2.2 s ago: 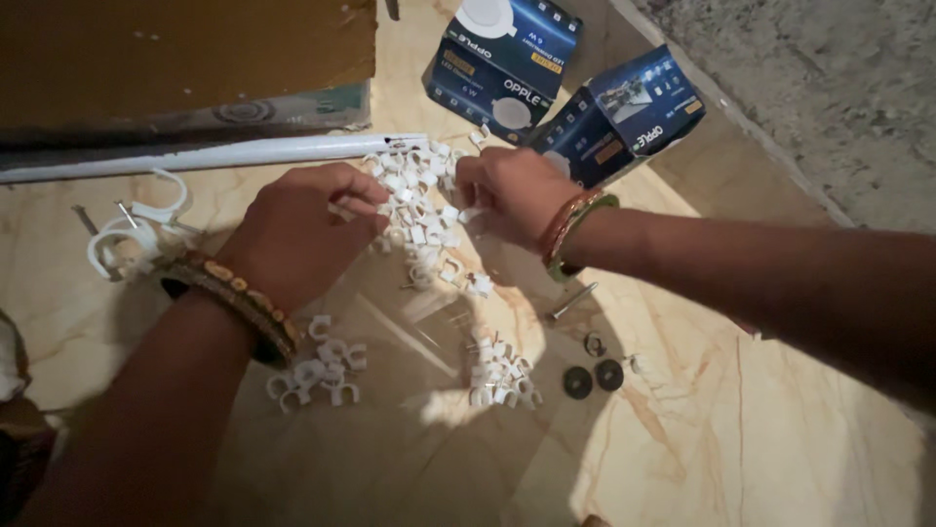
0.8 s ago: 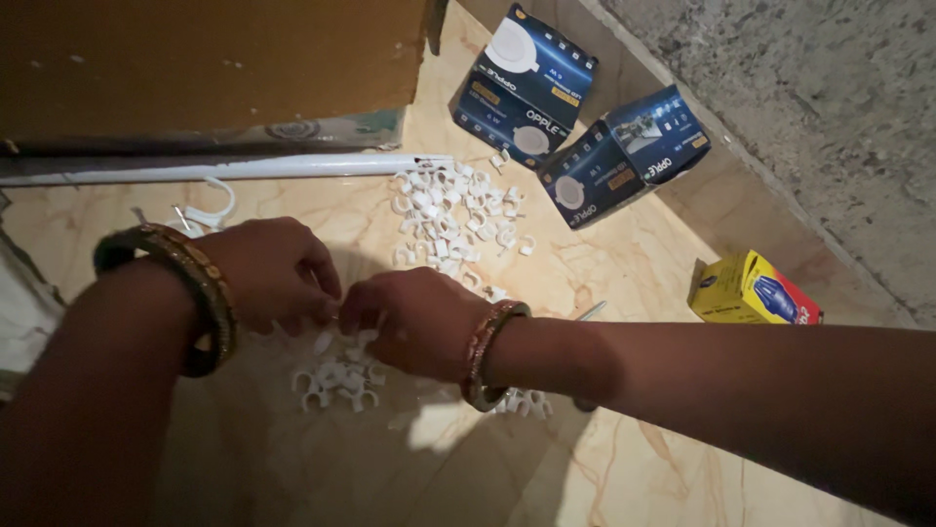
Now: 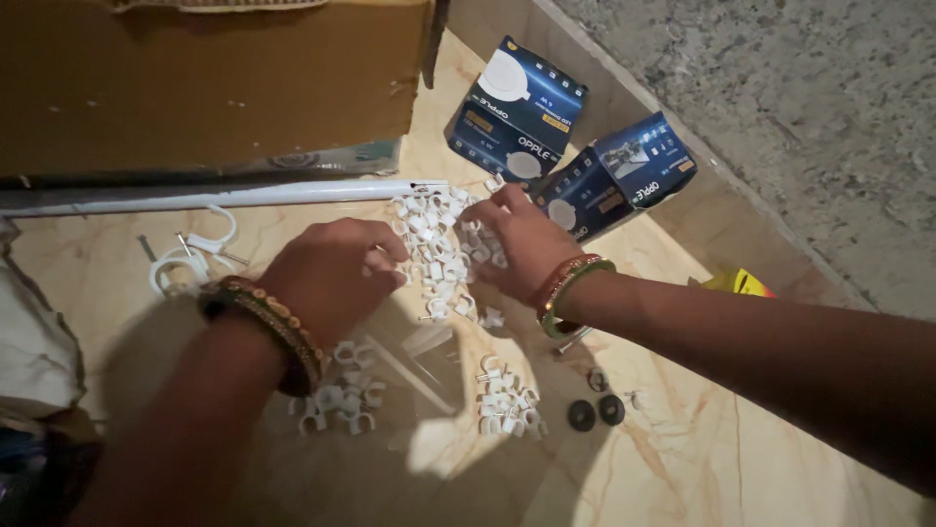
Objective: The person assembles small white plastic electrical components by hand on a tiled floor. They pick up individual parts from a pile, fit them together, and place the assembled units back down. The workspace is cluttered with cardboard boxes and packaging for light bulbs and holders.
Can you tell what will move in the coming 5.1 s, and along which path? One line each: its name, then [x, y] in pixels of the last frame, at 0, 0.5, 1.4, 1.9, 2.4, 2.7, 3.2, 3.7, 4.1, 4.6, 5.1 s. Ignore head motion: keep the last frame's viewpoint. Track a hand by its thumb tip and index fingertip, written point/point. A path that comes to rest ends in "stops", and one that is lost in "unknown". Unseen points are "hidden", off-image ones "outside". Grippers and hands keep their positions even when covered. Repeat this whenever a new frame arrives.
small white cable clip: [379, 261] [389, 268] [406, 279] [398, 275] [403, 246] hidden hidden hidden hidden hidden hidden
small white cable clip: hidden hidden hidden hidden hidden hidden hidden [435, 268] [427, 259] [403, 238] [337, 245]
small white cable clip: hidden hidden hidden hidden hidden hidden hidden [455, 250] [456, 237] [433, 228] [366, 228]
left hand: [396, 274]/[396, 260] [452, 314]/[446, 270] [427, 279]/[429, 271] [420, 270]/[428, 265] [414, 258]/[416, 234] [420, 276]/[418, 239] [428, 293]/[429, 251] [441, 290]/[438, 245] [444, 282]/[443, 236] [412, 250]/[420, 226] [337, 250]/[336, 232]
right hand: [475, 270]/[462, 218] [479, 280]/[472, 263] [479, 379]/[469, 384] [476, 357]/[465, 343] [485, 267]/[468, 230] [481, 285]/[459, 215] [469, 283]/[447, 235] [459, 270]/[452, 247] [444, 257]/[439, 234] [425, 243]/[427, 227] [354, 246]/[357, 226]

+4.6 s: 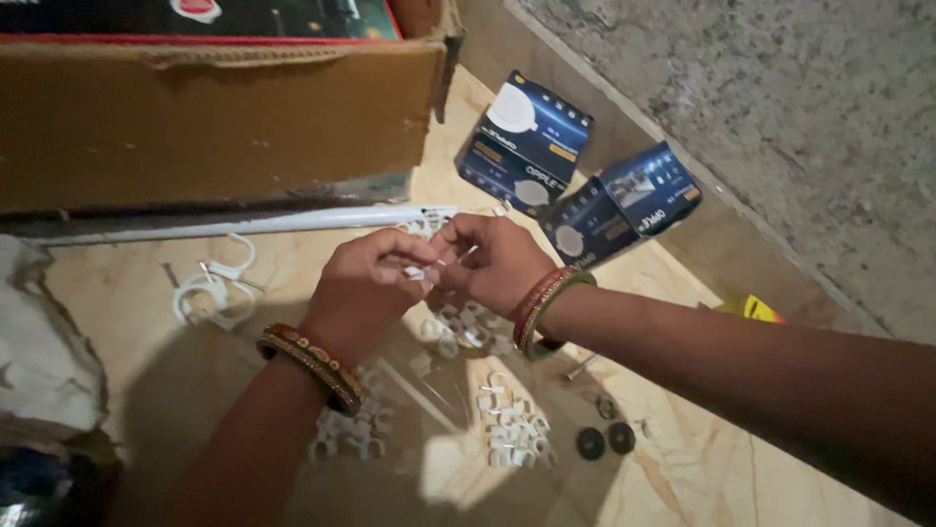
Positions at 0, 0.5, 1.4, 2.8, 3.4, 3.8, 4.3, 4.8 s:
small white cable clip: [414, 272] [352, 282] [243, 297] hidden hidden hidden hidden hidden
small white cable clip: [443, 262] [378, 265] [278, 288] hidden hidden hidden hidden hidden
left hand: [423, 284]/[430, 260] [352, 287]/[351, 269] [225, 301]/[239, 283] [308, 402]/[320, 393] [372, 391]/[377, 378] [454, 427]/[472, 419] [476, 438]/[501, 386] [490, 450]/[489, 425]
right hand: [435, 277]/[437, 261] [368, 282]/[370, 262] [278, 307]/[274, 293] [358, 387]/[339, 377] [413, 388]/[405, 384] [498, 373]/[489, 365] [521, 412]/[507, 405] [519, 398]/[503, 390]

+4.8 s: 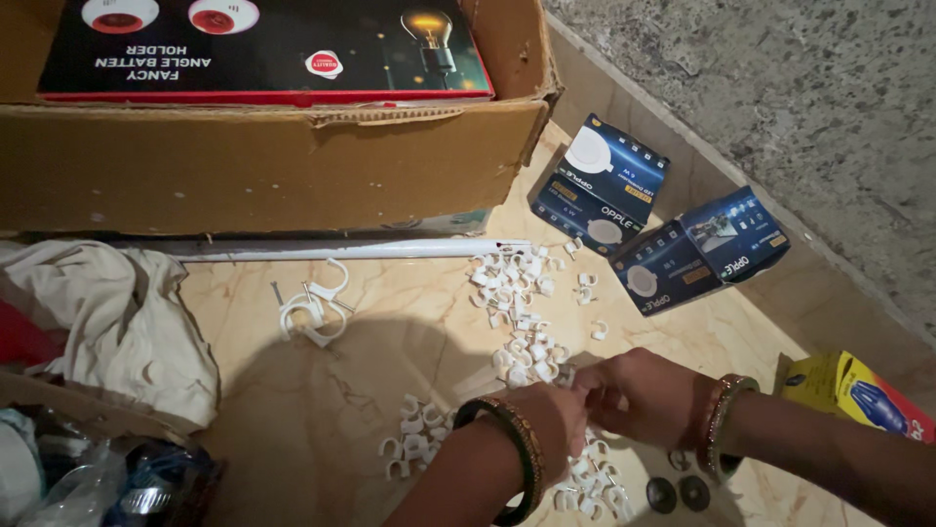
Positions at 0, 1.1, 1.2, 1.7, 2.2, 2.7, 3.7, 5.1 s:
small white cable clip: hidden hidden hidden hidden hidden hidden [546, 332] [548, 308]
left hand: [560, 467]/[558, 443] [444, 384]/[450, 369] [438, 380]/[446, 364] [434, 367]/[438, 362] [502, 381]/[490, 350] [532, 407]/[513, 353] [529, 360]/[538, 321] [529, 330]/[529, 314]
right hand: [592, 418]/[576, 409] [481, 401]/[465, 397] [468, 406]/[454, 402] [464, 412]/[445, 401] [595, 323]/[596, 296] [566, 402]/[570, 322] [550, 354]/[556, 329] [561, 325]/[557, 315]

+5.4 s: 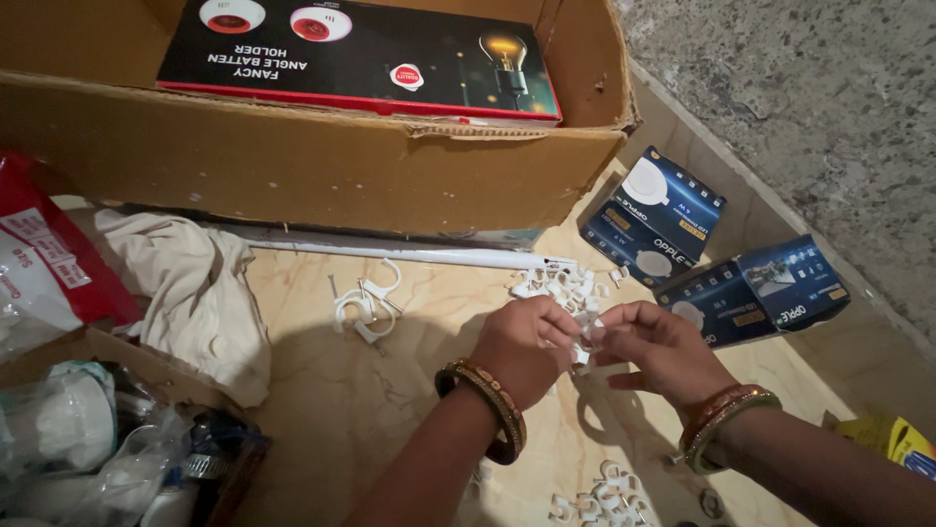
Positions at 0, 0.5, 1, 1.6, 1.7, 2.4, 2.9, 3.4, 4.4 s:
small white cable clip: [579, 354] [575, 356] [570, 355] [552, 360] [546, 366] hidden hidden hidden hidden
small white cable clip: [591, 326] [590, 325] [589, 325] [571, 329] [569, 335] [493, 382] hidden hidden hidden
left hand: [568, 352]/[568, 338] [564, 351]/[567, 340] [562, 356]/[564, 342] [551, 358]/[552, 345] [543, 368]/[547, 353] [448, 426]/[457, 421] [453, 407]/[448, 405] [453, 408]/[452, 393] [592, 438]/[582, 402]
right hand: [605, 337]/[604, 331] [607, 342]/[606, 331] [612, 332]/[609, 329] [592, 334]/[587, 332] [585, 336]/[579, 335] [509, 389]/[506, 380] [481, 437]/[480, 422] [499, 431]/[486, 414] [656, 369]/[658, 327]

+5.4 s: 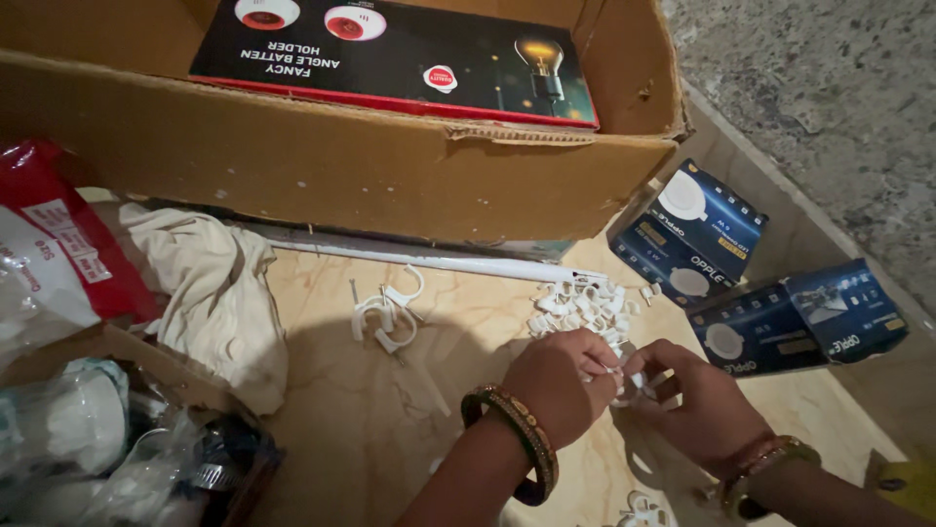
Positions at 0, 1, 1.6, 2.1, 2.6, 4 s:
small white cable clip: [638, 384] [656, 386] [679, 444] [700, 499] [703, 500] hidden
left hand: [617, 379]/[608, 367] [632, 377]/[620, 366] [658, 462]/[630, 453] [627, 510]/[644, 476] outside/[630, 500] [602, 512]/[607, 468]
right hand: [626, 403]/[633, 377] [655, 403]/[658, 358] [664, 487]/[655, 461] outside/[652, 501] outside/[652, 501] outside/[646, 486]

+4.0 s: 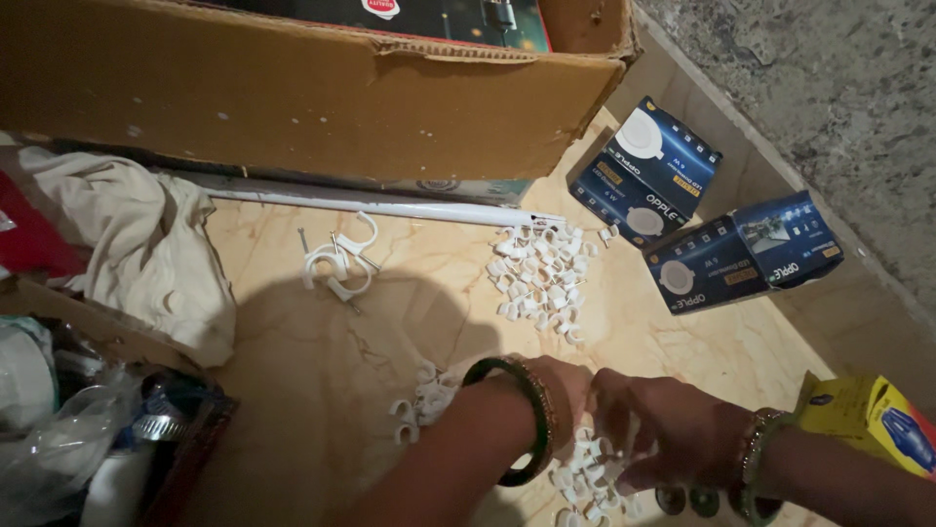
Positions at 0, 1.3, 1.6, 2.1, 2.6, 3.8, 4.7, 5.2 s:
bunch of small white cable clips: hidden hidden hidden [527, 279] [539, 282] [506, 272] [505, 273] [520, 288]
left hand: [556, 448]/[563, 408] [503, 279]/[489, 265] [513, 301]/[483, 252] [547, 323]/[519, 255] [544, 305]/[544, 253] [494, 264]/[513, 245] [489, 267]/[510, 252] [520, 285]/[534, 267]
right hand: [625, 481]/[599, 422] [547, 284]/[559, 246] [559, 286]/[569, 214] [548, 283]/[562, 248] [556, 285]/[564, 269] [528, 268]/[524, 259] [553, 286]/[542, 259] [521, 307]/[512, 265]

